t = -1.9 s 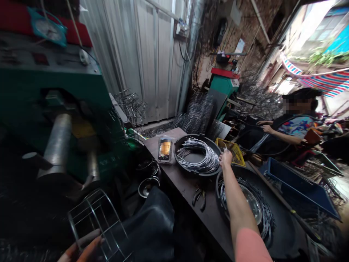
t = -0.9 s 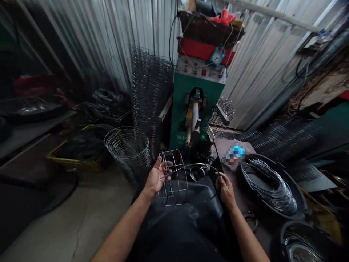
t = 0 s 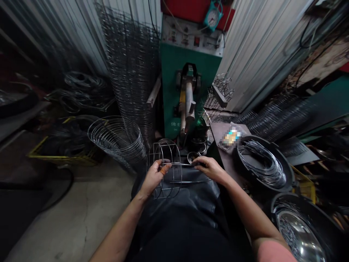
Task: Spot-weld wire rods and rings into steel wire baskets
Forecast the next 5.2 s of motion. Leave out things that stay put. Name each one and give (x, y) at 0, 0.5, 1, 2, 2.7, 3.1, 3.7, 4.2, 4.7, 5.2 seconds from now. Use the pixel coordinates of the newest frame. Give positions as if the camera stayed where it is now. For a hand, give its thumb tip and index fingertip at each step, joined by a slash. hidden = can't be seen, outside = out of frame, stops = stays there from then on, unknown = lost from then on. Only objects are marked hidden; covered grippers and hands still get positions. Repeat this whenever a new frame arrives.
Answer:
round steel wire basket: (165, 169) (169, 162) (176, 148) (177, 145) (177, 147) (178, 147) (178, 144) (179, 144) (178, 141) (178, 141)
U-shaped wire handle: (189, 172) (195, 156) (196, 140) (194, 139) (199, 142) (199, 142) (201, 140) (196, 138) (195, 136) (194, 136)
left hand: (170, 164)/(169, 161) (170, 155)/(168, 154) (178, 140)/(175, 141) (179, 136)/(175, 137) (180, 135)/(175, 136) (180, 135)/(175, 136) (180, 135)/(176, 136) (180, 134)/(176, 136) (179, 132)/(176, 133) (180, 129)/(175, 131)
right hand: (195, 167)/(191, 165) (202, 151)/(205, 152) (202, 139)/(199, 139) (198, 136)/(196, 136) (211, 139)/(206, 136) (214, 145)/(210, 136) (210, 143)/(208, 142) (199, 138)/(196, 139) (198, 136)/(196, 137) (198, 134)/(196, 135)

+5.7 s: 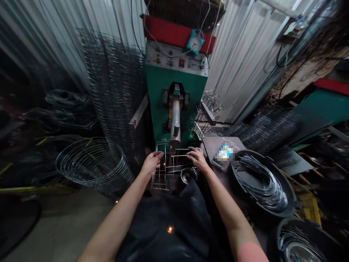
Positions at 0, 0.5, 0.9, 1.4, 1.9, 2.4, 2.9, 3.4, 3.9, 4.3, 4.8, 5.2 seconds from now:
round steel wire basket: (163, 167) (162, 166) (160, 166) (165, 234) (165, 215) (164, 197) (164, 186) (163, 175) (164, 174) (165, 173) (166, 173) (165, 169)
U-shaped wire handle: (184, 156) (183, 157) (181, 159) (202, 169) (198, 187) (194, 182) (188, 177) (184, 165) (184, 163) (184, 160) (185, 160) (182, 157)
left hand: (166, 153)/(161, 154) (165, 153)/(161, 153) (161, 159)/(158, 160) (146, 204)/(152, 201) (136, 198)/(148, 192) (165, 198)/(153, 183) (163, 180)/(156, 169) (161, 166)/(156, 159) (163, 164)/(158, 158) (164, 161)/(160, 157) (166, 161)/(161, 158) (164, 159)/(158, 156)
right hand: (187, 156)/(186, 156) (187, 155)/(185, 156) (184, 163)/(183, 163) (194, 217)/(193, 202) (191, 238)/(185, 232) (177, 205)/(177, 212) (190, 176)/(191, 169) (181, 158)/(184, 160) (180, 157)/(183, 159) (181, 155)/(183, 157) (187, 163)/(190, 163) (180, 159)/(183, 160)

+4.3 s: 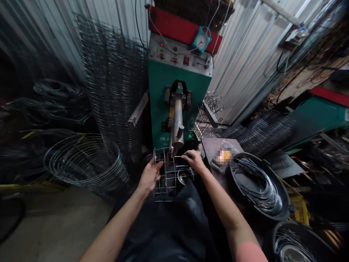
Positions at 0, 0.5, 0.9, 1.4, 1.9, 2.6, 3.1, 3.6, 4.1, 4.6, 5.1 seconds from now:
round steel wire basket: (165, 175) (166, 175) (165, 170) (164, 168) (164, 169) (163, 175) (158, 182) (158, 220) outside outside (157, 261)
U-shaped wire handle: (184, 162) (185, 161) (183, 158) (182, 156) (184, 158) (183, 163) (188, 162) (178, 189) (167, 170) (162, 169) (166, 164)
left hand: (164, 162)/(159, 158) (166, 162)/(160, 159) (164, 160)/(158, 156) (164, 155)/(157, 153) (164, 153)/(157, 152) (163, 165)/(157, 160) (152, 170)/(149, 170) (148, 186)/(146, 163) (151, 175)/(153, 166) (146, 173)/(150, 168) (156, 172)/(162, 163)
right hand: (181, 156)/(183, 158) (187, 165)/(190, 164) (180, 160)/(183, 161) (179, 156)/(181, 157) (179, 155)/(182, 156) (183, 166)/(184, 163) (202, 168)/(202, 161) (167, 189)/(172, 181) (181, 179)/(179, 173) (179, 173)/(179, 175) (178, 169)/(173, 163)

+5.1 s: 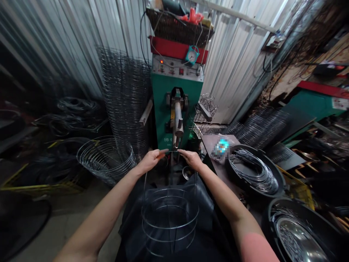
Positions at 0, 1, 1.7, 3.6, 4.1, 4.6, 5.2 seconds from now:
round steel wire basket: (170, 220) (176, 210) (175, 211) hidden (165, 207) (169, 189) (166, 187)
U-shaped wire handle: (172, 151) (175, 148) (175, 148) hidden (184, 169) (190, 165) (189, 165)
left hand: (165, 156)/(169, 151) (169, 150)/(173, 148) (169, 150)/(173, 149) unknown
right hand: (182, 155)/(177, 151) (183, 151)/(180, 150) (183, 150)/(182, 151) (276, 208)/(277, 206) (285, 240)/(285, 238) (294, 248)/(292, 246) (213, 177)/(211, 179)

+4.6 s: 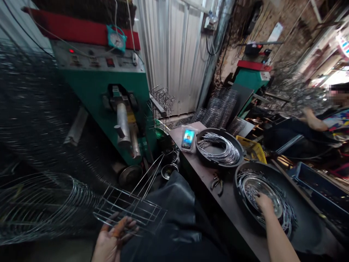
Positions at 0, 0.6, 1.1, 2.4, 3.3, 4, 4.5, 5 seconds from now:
round steel wire basket: (130, 211) (126, 211) (123, 210) (121, 209) (123, 220) (123, 222) (122, 225) (121, 220)
U-shaped wire handle: (152, 171) (150, 171) (151, 174) (144, 171) (144, 178) (144, 175) (143, 172) (142, 171)
small metal clip: hidden (179, 172) (156, 172) (152, 169) (149, 175) (149, 176) (147, 176) (145, 174)
left hand: (131, 225)/(118, 215) (127, 222)/(116, 216) (127, 222)/(116, 214) (118, 217)/(113, 211) (105, 234)/(96, 228) (125, 184)/(132, 182) (143, 187)/(136, 179) (141, 183)/(137, 178)
right hand: (256, 196)/(255, 195) (181, 173)/(180, 174) (153, 172)/(156, 175) (149, 168)/(151, 172) (146, 175)/(148, 179) (146, 176)/(148, 180) (146, 175)/(147, 179) (145, 172)/(146, 177)

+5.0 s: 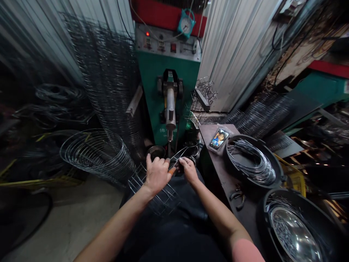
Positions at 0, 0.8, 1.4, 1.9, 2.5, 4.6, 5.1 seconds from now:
round steel wire basket: (154, 191) (154, 186) (153, 174) (152, 169) (152, 169) (151, 184) hidden
U-shaped wire handle: (177, 157) (177, 151) (174, 143) (174, 142) (171, 150) (189, 163) hidden
small metal clip: (178, 161) (178, 154) (175, 145) (173, 146) hidden hidden hidden
left hand: (174, 167)/(171, 161) (175, 161)/(170, 156) (172, 150)/(168, 147) (172, 147)/(167, 147) (168, 145)/(163, 145) (143, 187)/(145, 186) unknown
right hand: (179, 159)/(178, 163) (178, 153)/(178, 158) (175, 143)/(174, 148) (174, 148)/(173, 150) (169, 169)/(167, 171) (279, 233)/(277, 233) (285, 237)/(283, 239)

